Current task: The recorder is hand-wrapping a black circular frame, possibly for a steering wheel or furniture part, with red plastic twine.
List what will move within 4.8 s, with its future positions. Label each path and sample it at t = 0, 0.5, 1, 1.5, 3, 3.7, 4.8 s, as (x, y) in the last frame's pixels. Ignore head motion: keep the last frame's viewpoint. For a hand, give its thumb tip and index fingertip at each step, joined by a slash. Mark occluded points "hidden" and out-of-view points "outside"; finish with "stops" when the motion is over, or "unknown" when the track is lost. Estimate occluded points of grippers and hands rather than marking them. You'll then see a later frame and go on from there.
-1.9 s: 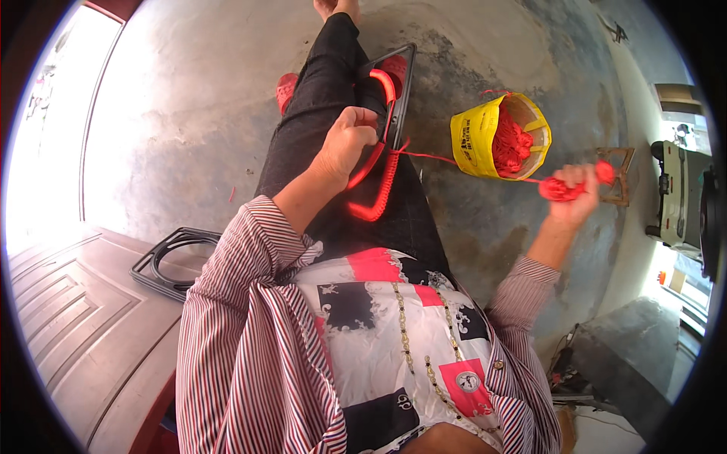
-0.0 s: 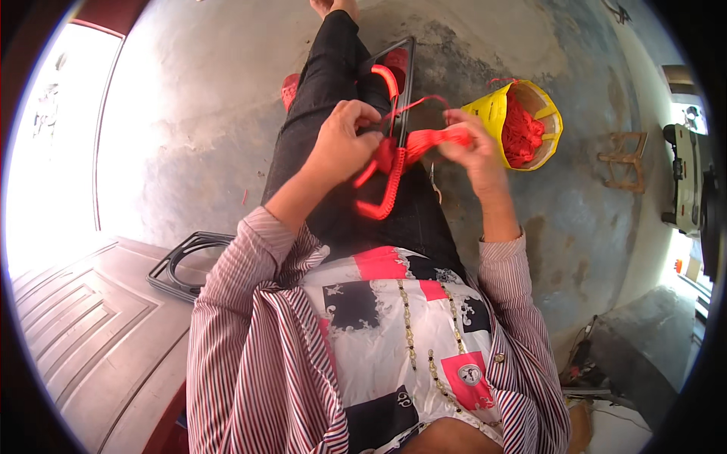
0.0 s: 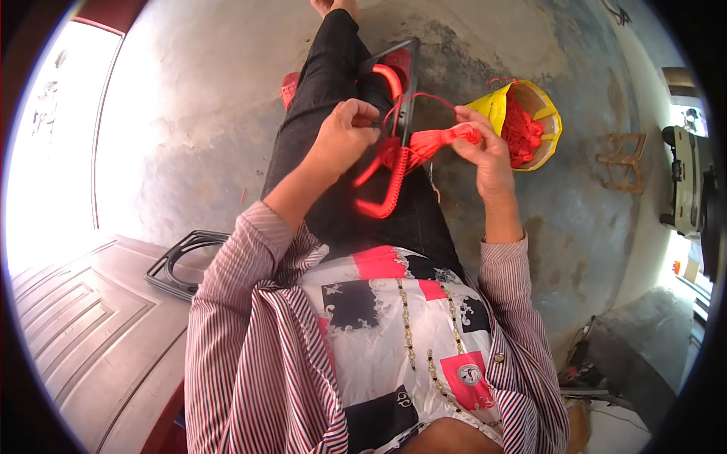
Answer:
black square frame with red-wrapped ring: (389, 131) (389, 131) (389, 133) (392, 132) (385, 131) (387, 135) (302, 138)
bundle of red plastic twine: (429, 143) (477, 125) (455, 163) (479, 189) (530, 159) (450, 193) (478, 195)
left hand: (372, 130)/(374, 114) (389, 148)/(402, 139) (392, 151)/(404, 141) (396, 145)/(396, 145) (382, 142)/(386, 125) (390, 145)/(391, 148) (386, 195)/(367, 167)
right hand: (445, 146)/(445, 131) (515, 122)/(502, 102) (446, 147)/(446, 136) (472, 176)/(478, 170) (534, 143)/(530, 133) (440, 180)/(443, 186) (489, 170)/(472, 168)

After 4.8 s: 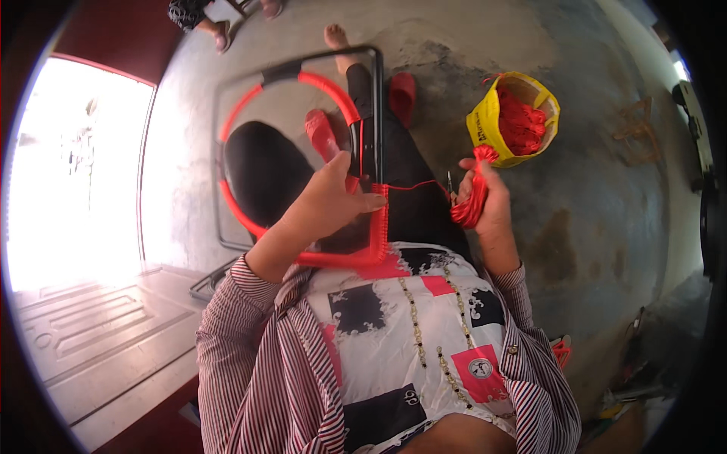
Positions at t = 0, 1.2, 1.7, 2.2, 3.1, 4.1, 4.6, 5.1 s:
black square frame with red-wrapped ring: (300, 161) (299, 194) stops
bundle of red plastic twine: (475, 191) (333, 192) (357, 214) (520, 167) (545, 186) (405, 231) (346, 215) (448, 156)
left hand: (379, 200)/(359, 179) (324, 200)/(338, 181) (337, 208)/(344, 187) (364, 201)/(370, 189) (375, 198)/(372, 203) (363, 239)/(363, 206) (347, 223)/(336, 206) (335, 202)/(336, 179)
right hand: (480, 164)/(464, 167) (387, 190)/(381, 187) (405, 213)/(400, 196) (554, 137)/(533, 125) (553, 170)/(555, 154) (384, 232)/(360, 196) (370, 226)/(370, 199) (452, 143)/(447, 145)

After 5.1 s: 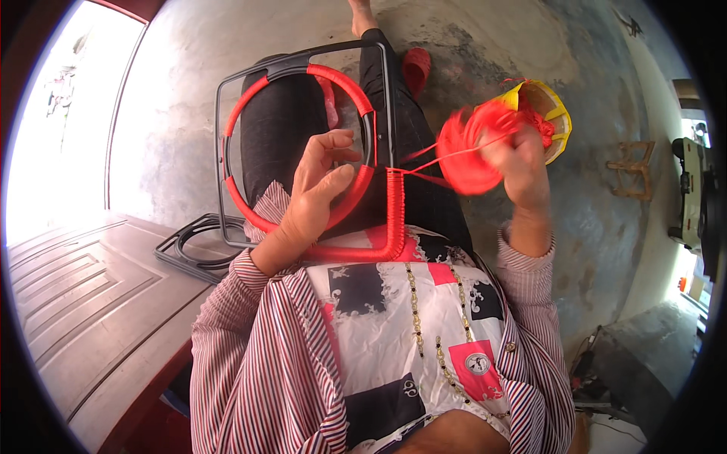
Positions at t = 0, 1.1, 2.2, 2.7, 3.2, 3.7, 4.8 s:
bundle of red plastic twine: (479, 148) (499, 166) (416, 178) (429, 190) (480, 144) (372, 151) (558, 161)
left hand: (348, 168)/(348, 143) (385, 161)/(381, 175) (373, 155)/(369, 155) (363, 162)/(369, 168) (361, 149)/(373, 156) (354, 154)/(368, 148) (374, 171)/(377, 173)
right hand: (488, 136)/(479, 137) (490, 148)/(491, 150) (391, 170)/(388, 171) (411, 174)/(419, 183) (475, 130)/(478, 114) (426, 150)/(423, 143) (593, 157)/(578, 131)

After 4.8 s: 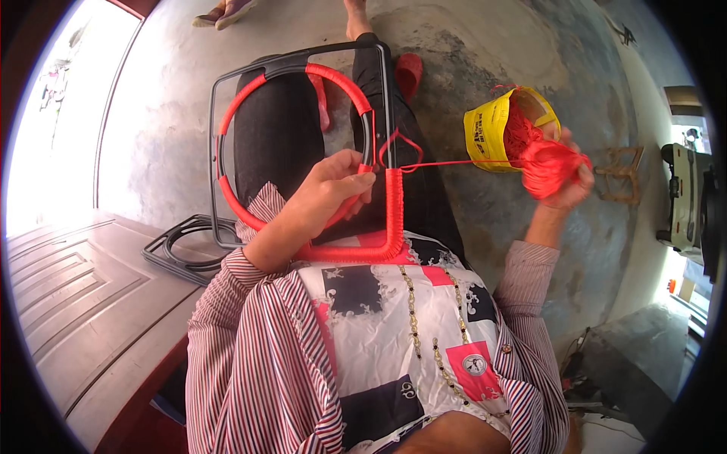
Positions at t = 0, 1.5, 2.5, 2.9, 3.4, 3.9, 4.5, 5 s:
bundle of red plastic twine: (550, 167) (399, 198) (489, 193) (448, 169) (448, 162) (496, 202) (482, 207) (351, 141)
left hand: (369, 172)/(372, 175) (345, 140)/(367, 156) (342, 150)/(351, 135) (353, 161)/(373, 148) (354, 151)/(368, 151) (353, 156)/(361, 162) (354, 154)/(370, 150) (339, 140)/(347, 128)
right hand: (584, 163)/(570, 138) (387, 186)/(377, 156) (498, 176)/(485, 174) (439, 162)/(430, 139) (436, 149)/(423, 138) (498, 185)/(499, 193) (475, 189)/(476, 185) (376, 146)/(368, 120)

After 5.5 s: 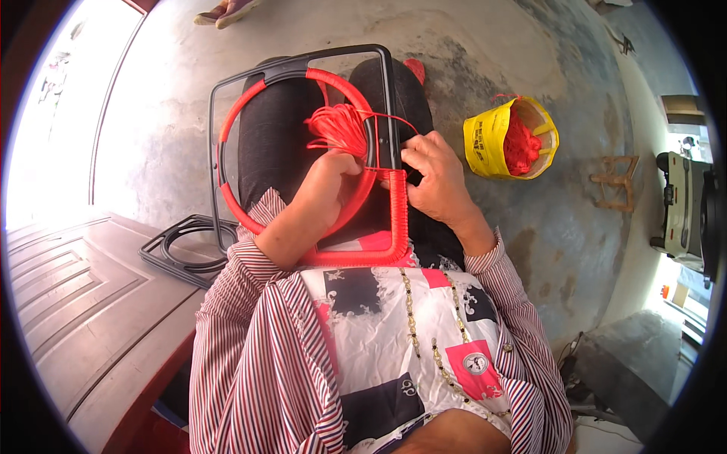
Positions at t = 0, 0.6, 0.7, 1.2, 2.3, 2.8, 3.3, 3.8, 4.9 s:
black square frame with red-wrapped ring: (303, 160) (293, 160) (296, 163) (297, 165) (294, 167) (297, 163) (293, 166) (293, 164) (282, 168)
bundle of red plastic twine: (341, 134) (544, 177) (483, 175) (426, 192) (581, 201) (398, 200) (344, 166) (487, 205) (473, 216)
left hand: (355, 165)/(368, 156) (345, 168)/(360, 152) (348, 173)/(362, 155) (363, 191)/(355, 190) (346, 161)/(356, 167) (333, 134)/(371, 141) (330, 153)/(336, 146) (331, 143)/(344, 142) (344, 186)/(349, 184)
right hand: (396, 176)/(401, 155) (576, 161)/(559, 148) (498, 151)/(496, 137) (399, 175)/(411, 159) (608, 185)/(602, 184) (402, 210)/(391, 191) (361, 172)/(353, 136) (479, 194)/(477, 187) (463, 194)/(470, 207)

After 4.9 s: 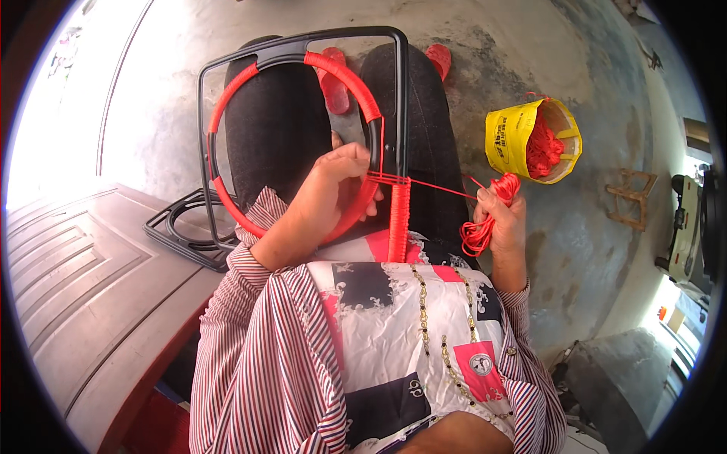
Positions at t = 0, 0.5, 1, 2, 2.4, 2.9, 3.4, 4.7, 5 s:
black square frame with red-wrapped ring: (300, 148) (303, 145) (310, 144) (317, 142) (312, 145) (308, 145) (310, 145) stops
bundle of red plastic twine: (490, 213) (481, 193) (394, 115) (533, 187) (482, 179) (615, 214) (420, 200) (532, 172) (460, 185)
left hand: (363, 171)/(369, 169) (362, 163)/(369, 154) (358, 149)/(364, 122) (379, 162)/(394, 140) (380, 170)/(373, 169) (361, 137)/(377, 152) (347, 117)/(389, 131) (367, 135)/(391, 124) (368, 159)/(391, 151)
right hand: (482, 190)/(487, 204) (472, 173)/(478, 178) (400, 131)/(410, 93) (546, 166)/(546, 146) (457, 165)/(464, 159) (620, 184)/(617, 177) (417, 205)/(411, 166) (550, 148)/(536, 143) (428, 180)/(429, 179)

